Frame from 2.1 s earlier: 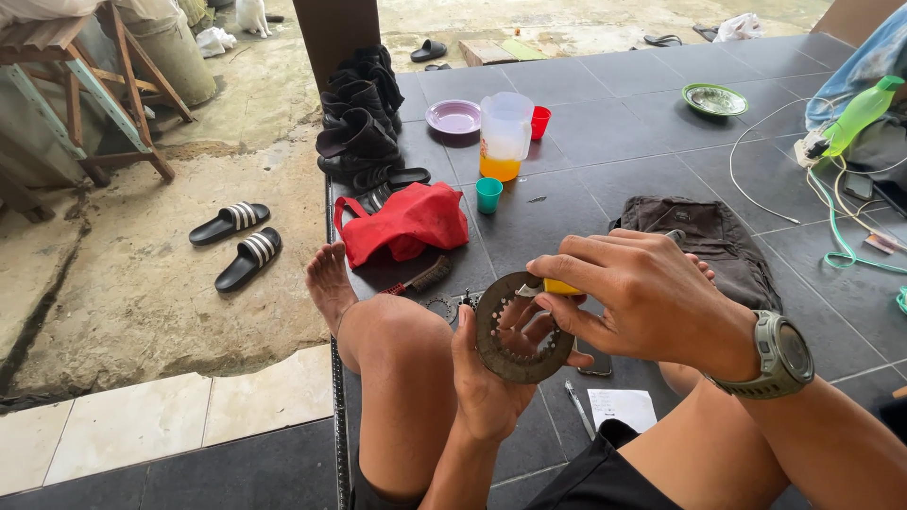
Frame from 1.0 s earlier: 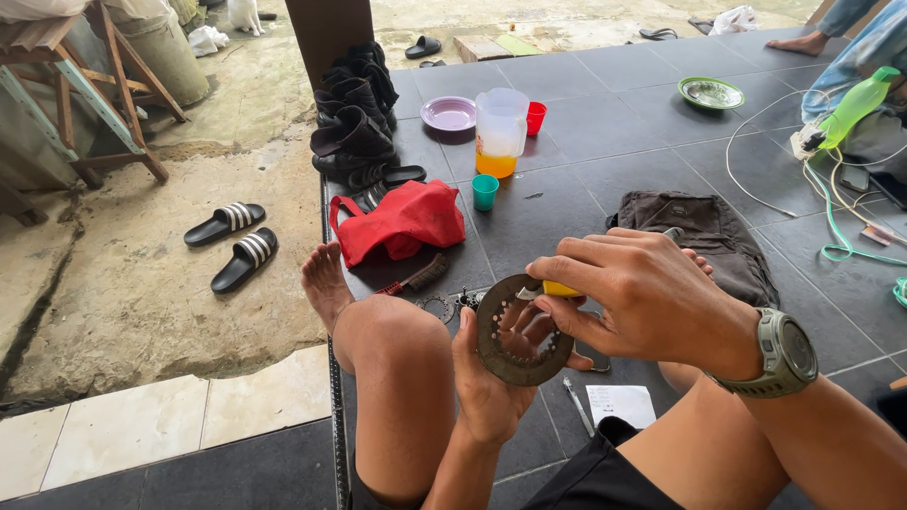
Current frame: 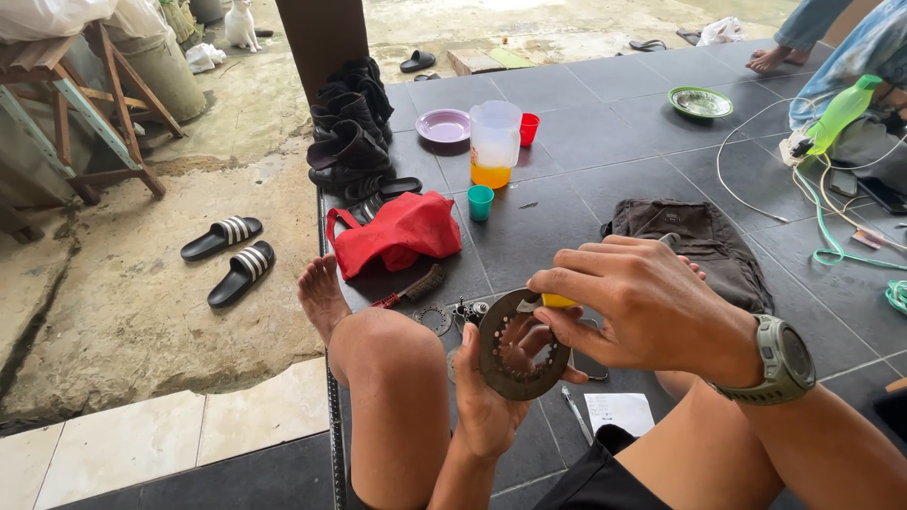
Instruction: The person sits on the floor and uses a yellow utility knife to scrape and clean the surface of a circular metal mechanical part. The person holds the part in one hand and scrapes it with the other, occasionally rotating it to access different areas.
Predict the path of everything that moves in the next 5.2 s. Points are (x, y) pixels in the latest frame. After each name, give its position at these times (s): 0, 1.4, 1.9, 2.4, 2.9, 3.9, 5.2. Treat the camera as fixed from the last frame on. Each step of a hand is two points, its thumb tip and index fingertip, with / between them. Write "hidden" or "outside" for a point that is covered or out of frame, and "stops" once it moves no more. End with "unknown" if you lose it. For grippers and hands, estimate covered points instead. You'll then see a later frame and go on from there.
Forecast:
toothed circular metal disc: (524, 344) (526, 344) (527, 346) (524, 343) (525, 346) (484, 346) (458, 382)
yellow utility knife: (560, 300) (575, 300) (575, 297) (576, 298) (577, 296) (526, 299) (489, 330)
left hand: (467, 323)/(550, 295) (472, 328)/(544, 284) (473, 328)/(537, 284) (470, 330)/(532, 284) (473, 333)/(536, 284) (416, 339)/(494, 273) (386, 379)/(451, 309)
right hand: (539, 314)/(539, 293) (550, 314)/(570, 297) (549, 311)/(561, 289) (548, 315)/(566, 290) (550, 312)/(568, 289) (505, 313)/(523, 291) (470, 345)/(495, 321)

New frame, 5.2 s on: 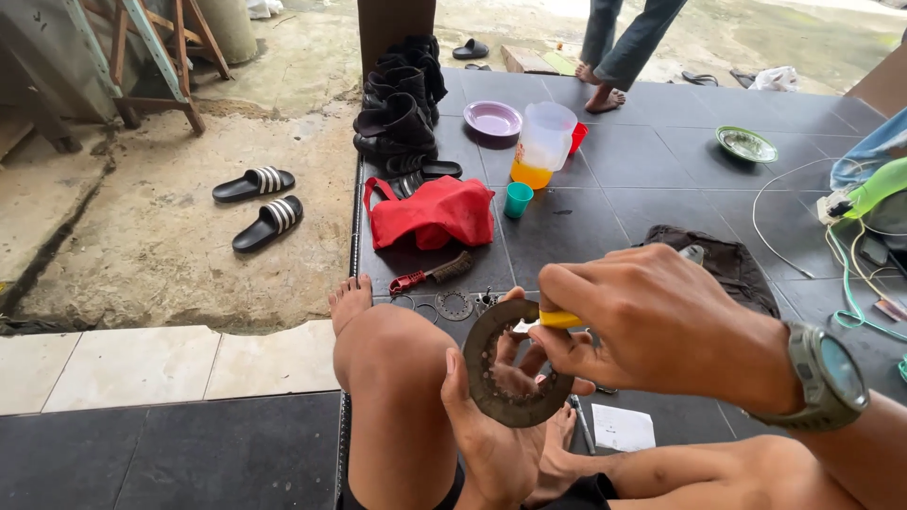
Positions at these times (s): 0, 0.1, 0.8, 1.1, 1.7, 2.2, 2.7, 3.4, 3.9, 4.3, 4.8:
toothed circular metal disc: (519, 363) (518, 365) (531, 360) (545, 365) (551, 371) (552, 371) (558, 373) (531, 379) (472, 372) (473, 359) (477, 356)
yellow utility knife: (564, 319) (564, 326) (618, 316) (608, 324) (596, 321) (602, 325) (607, 320) (577, 319) (503, 319) (502, 307) (513, 301)
left hand: (451, 346)/(519, 292) (451, 349)/(521, 296) (468, 342)/(540, 295) (485, 344)/(555, 305) (491, 346)/(563, 308) (492, 349)/(562, 310) (498, 349)/(567, 311) (469, 372)/(536, 312) (403, 376)/(471, 303) (406, 363)/(467, 289) (410, 359)/(471, 282)
right hand: (541, 330)/(572, 311) (540, 339)/(573, 324) (586, 329)/(627, 313) (577, 337)/(616, 321) (569, 329)/(606, 318) (576, 336)/(612, 322) (581, 329)/(617, 315) (550, 338)/(593, 316) (477, 338)/(519, 320) (477, 329)/(507, 304) (487, 319)/(520, 296)

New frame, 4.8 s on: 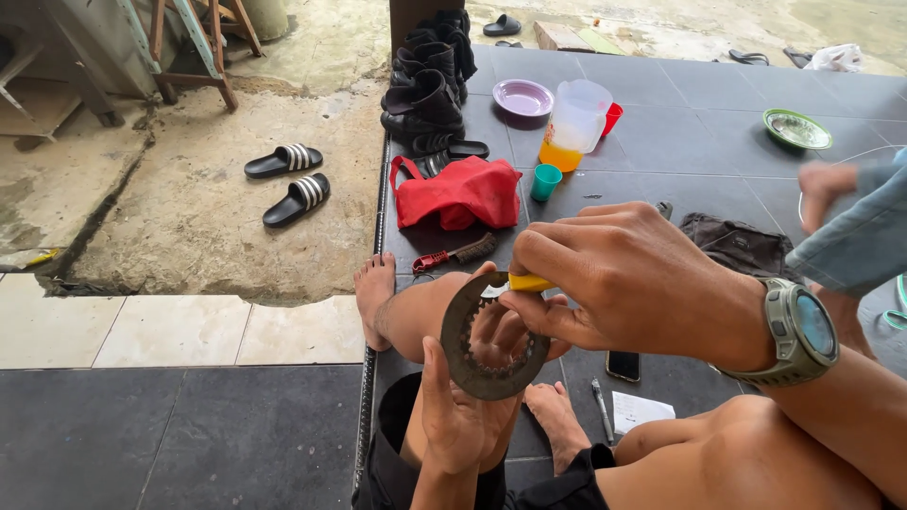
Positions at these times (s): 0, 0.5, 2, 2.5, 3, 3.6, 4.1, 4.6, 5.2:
yellow utility knife: (531, 282) (541, 281) (543, 278) (541, 277) (542, 277) (546, 276) (551, 279) (557, 264) (564, 263)
right hand: (506, 300)/(539, 277) (518, 300)/(551, 279) (529, 293)/(555, 278) (535, 291)/(550, 279) (538, 291)/(553, 281) (541, 285)/(558, 276) (546, 295)/(561, 280) (545, 283)/(546, 260) (544, 291)/(541, 251)

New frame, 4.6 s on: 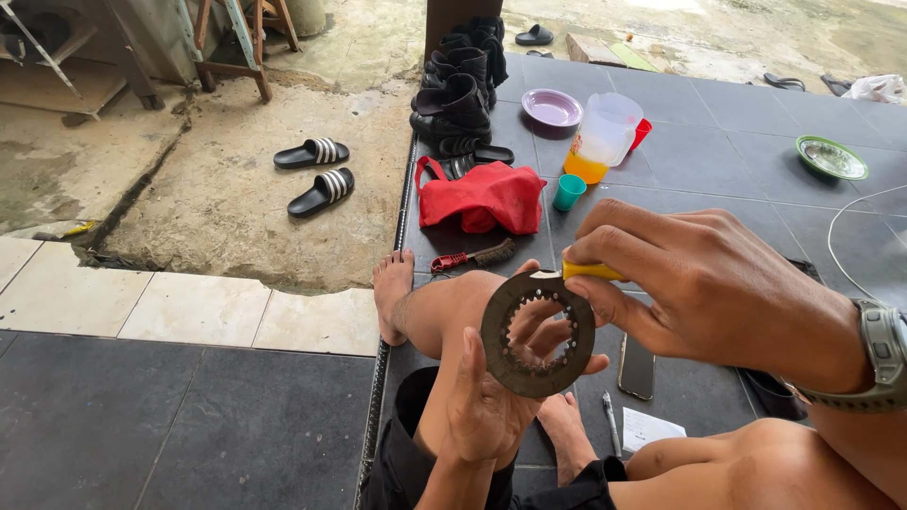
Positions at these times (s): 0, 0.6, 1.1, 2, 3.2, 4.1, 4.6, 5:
yellow utility knife: (591, 269) (598, 268) (568, 268) (571, 268) (578, 266) (582, 264) (585, 261) (590, 262)
left hand: (470, 330)/(533, 268) (464, 326)/(528, 267) (464, 329)/(526, 264) (470, 329)/(534, 268) (472, 332)/(541, 270) (486, 337)/(546, 269) (491, 347)/(547, 274) (483, 345)/(546, 274)

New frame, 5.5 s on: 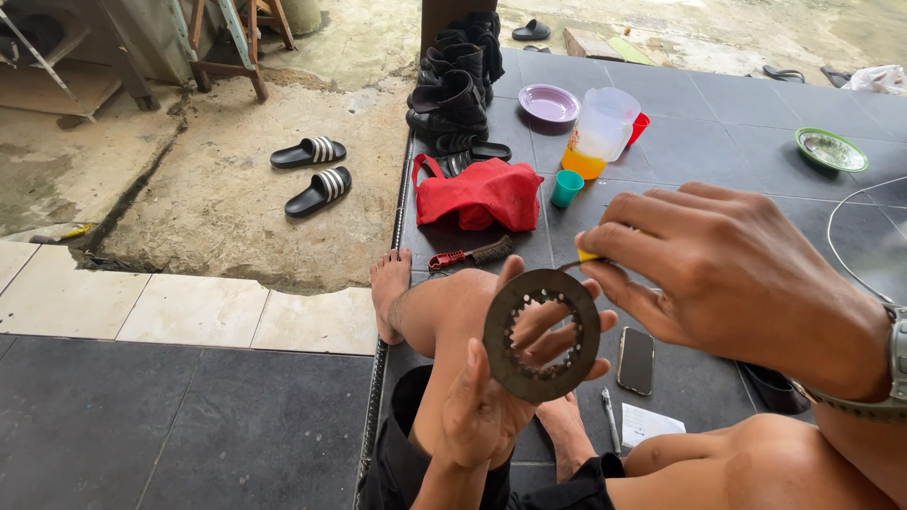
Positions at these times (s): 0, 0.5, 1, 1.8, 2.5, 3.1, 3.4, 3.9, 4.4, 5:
yellow utility knife: (590, 255) (580, 261) (577, 262) (560, 275) (540, 285) (541, 275) (542, 287) (566, 274) (570, 269) (546, 279)
left hand: (475, 340)/(517, 261) (486, 345)/(529, 268) (478, 346)/(524, 268) (486, 333)/(559, 286) (479, 325)/(542, 266) (479, 331)/(537, 264) (493, 337)/(532, 262) (494, 347)/(530, 265) (503, 355)/(533, 266) (508, 358)/(542, 261)
right hand: (591, 269)/(596, 254) (575, 278)/(584, 258) (573, 282)/(571, 260) (556, 299)/(559, 273) (540, 310)/(560, 296) (550, 290)/(564, 292) (551, 304)/(565, 302) (549, 300)/(561, 291) (545, 293)/(565, 288) (546, 293)/(563, 293)

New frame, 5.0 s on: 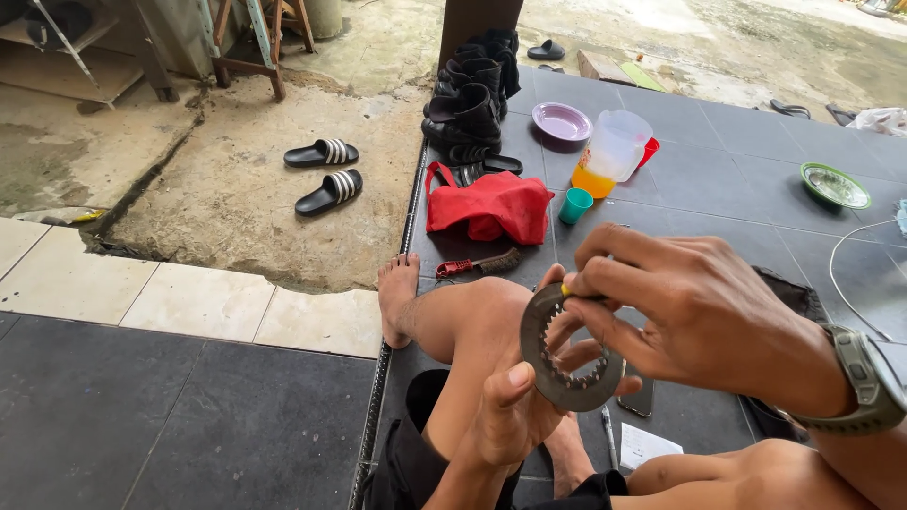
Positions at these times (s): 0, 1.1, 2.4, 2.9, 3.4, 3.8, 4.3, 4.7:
yellow utility knife: (571, 289) (601, 270) (592, 292) (599, 282) (603, 274) (601, 277) (601, 285) (608, 275)
left hand: (530, 364)/(562, 273) (510, 334)/(549, 271) (514, 345)/(550, 273) (510, 346)/(549, 273) stops
right hand: (571, 302)/(587, 303) (580, 289)/(588, 285) (572, 315)/(584, 311) (570, 305)/(587, 302) (576, 297)/(588, 289) (579, 301)/(588, 296) (579, 308)/(586, 304) (583, 297)/(590, 293)

